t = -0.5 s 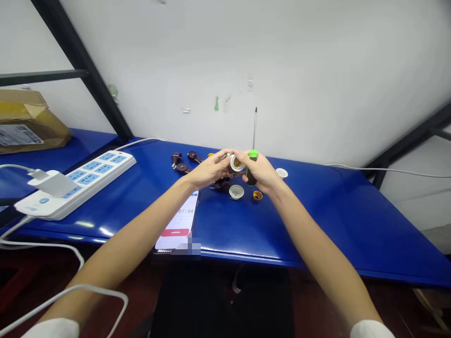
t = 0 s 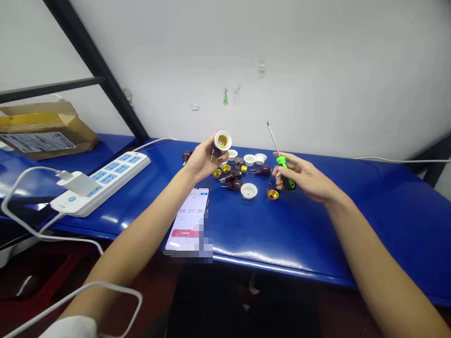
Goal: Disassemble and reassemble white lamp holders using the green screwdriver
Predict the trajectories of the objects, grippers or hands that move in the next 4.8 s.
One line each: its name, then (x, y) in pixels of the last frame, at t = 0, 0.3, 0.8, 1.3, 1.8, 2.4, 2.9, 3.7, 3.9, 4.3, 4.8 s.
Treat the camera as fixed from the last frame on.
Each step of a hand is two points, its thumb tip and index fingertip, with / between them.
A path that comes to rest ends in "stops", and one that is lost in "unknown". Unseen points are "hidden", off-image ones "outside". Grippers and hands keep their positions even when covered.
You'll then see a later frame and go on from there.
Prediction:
green and black screwdriver: (281, 161) (280, 151) (281, 160) (271, 168) (271, 168) (269, 174) (266, 172) (266, 168) (267, 173) (266, 168) (267, 174)
white lamp holder with brown base: (222, 143) (223, 147) (224, 151) (229, 155) (230, 157) (236, 157) (234, 153) (234, 155) stops
left hand: (221, 130)/(221, 143) (221, 137)/(222, 147) (223, 143)/(227, 148) (228, 148)/(230, 152) (230, 150)/(233, 153) (241, 150)/(236, 152) (238, 145)/(233, 150) (240, 148)/(232, 153) stops
right hand: (273, 169)/(271, 157) (280, 164)/(278, 153) (285, 166)/(284, 161) (275, 172)/(273, 170) (275, 173)/(273, 172) (270, 176)/(270, 186) (268, 171)/(276, 188) (272, 170)/(265, 171) (272, 173)/(267, 180) (273, 174)/(270, 173) (269, 180)/(273, 181)

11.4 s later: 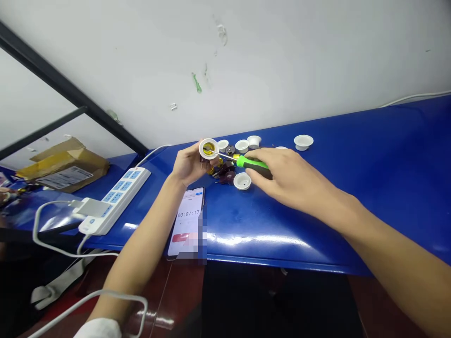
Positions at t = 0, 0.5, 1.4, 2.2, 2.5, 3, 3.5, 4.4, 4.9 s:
green and black screwdriver: (241, 161) (251, 167) (252, 157) (256, 158) (256, 159) (255, 158) (252, 156) (247, 163) (250, 170)
white lamp holder with brown base: (208, 149) (216, 151) (213, 146) (215, 148) (215, 147) (215, 148) (212, 146) (210, 152) (217, 164)
gold threaded metal socket shell: hidden hidden hidden (289, 193) (303, 192) stops
left hand: (207, 141)/(207, 150) (216, 140)/(215, 145) (213, 136)/(214, 144) (217, 138)/(216, 145) (216, 139)/(216, 146) (216, 139)/(216, 145) (212, 137)/(212, 144) (208, 141)/(212, 150) (211, 158)/(220, 158)
right hand: (249, 170)/(244, 168) (250, 167)/(259, 176) (255, 165)/(259, 164) (259, 168)/(259, 159) (258, 169)/(258, 159) (258, 166)/(255, 159) (258, 160)/(252, 159) (254, 164)/(248, 170) unknown

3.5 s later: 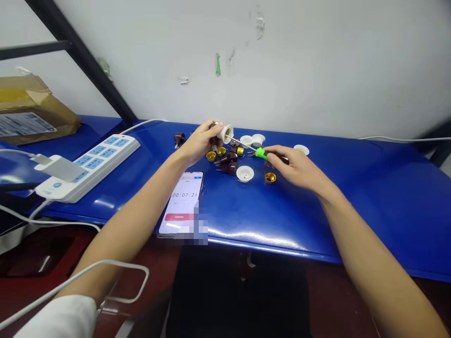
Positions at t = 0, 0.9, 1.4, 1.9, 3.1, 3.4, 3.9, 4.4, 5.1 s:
green and black screwdriver: (260, 152) (259, 156) (258, 163) (257, 169) (271, 152) (290, 159) (283, 160) (273, 148) (266, 150)
white lamp holder with brown base: (224, 133) (221, 139) (225, 152) (221, 148) (220, 134) (216, 126) (217, 127) (219, 131) (226, 138)
left hand: (228, 125)/(223, 132) (223, 128)/(223, 137) (222, 144)/(227, 147) (226, 137)/(228, 143) (218, 123)/(221, 132) (212, 115)/(212, 125) (213, 116)/(213, 125) (217, 120)/(219, 129) (227, 129)/(226, 135)

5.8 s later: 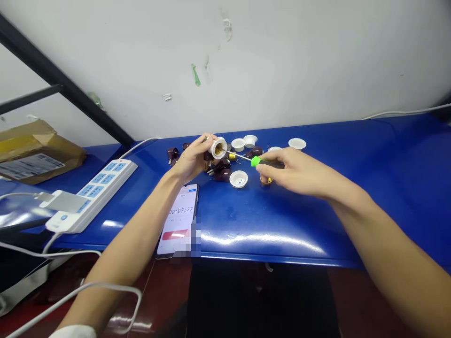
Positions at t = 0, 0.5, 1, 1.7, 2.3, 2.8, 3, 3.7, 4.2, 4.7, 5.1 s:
white lamp holder with brown base: (217, 148) (218, 148) (217, 146) (216, 146) (216, 147) (216, 146) (216, 145) (216, 143) (217, 144) (210, 143) (214, 146)
right hand: (256, 169)/(262, 185) (261, 162)/(265, 179) (252, 165)/(262, 174) (259, 156)/(263, 172) (258, 164)/(259, 168) (262, 162)/(257, 157) (264, 157)/(259, 167) (261, 163)/(258, 157) (264, 156)/(258, 161) (260, 159)/(254, 155) (262, 159)/(259, 155)

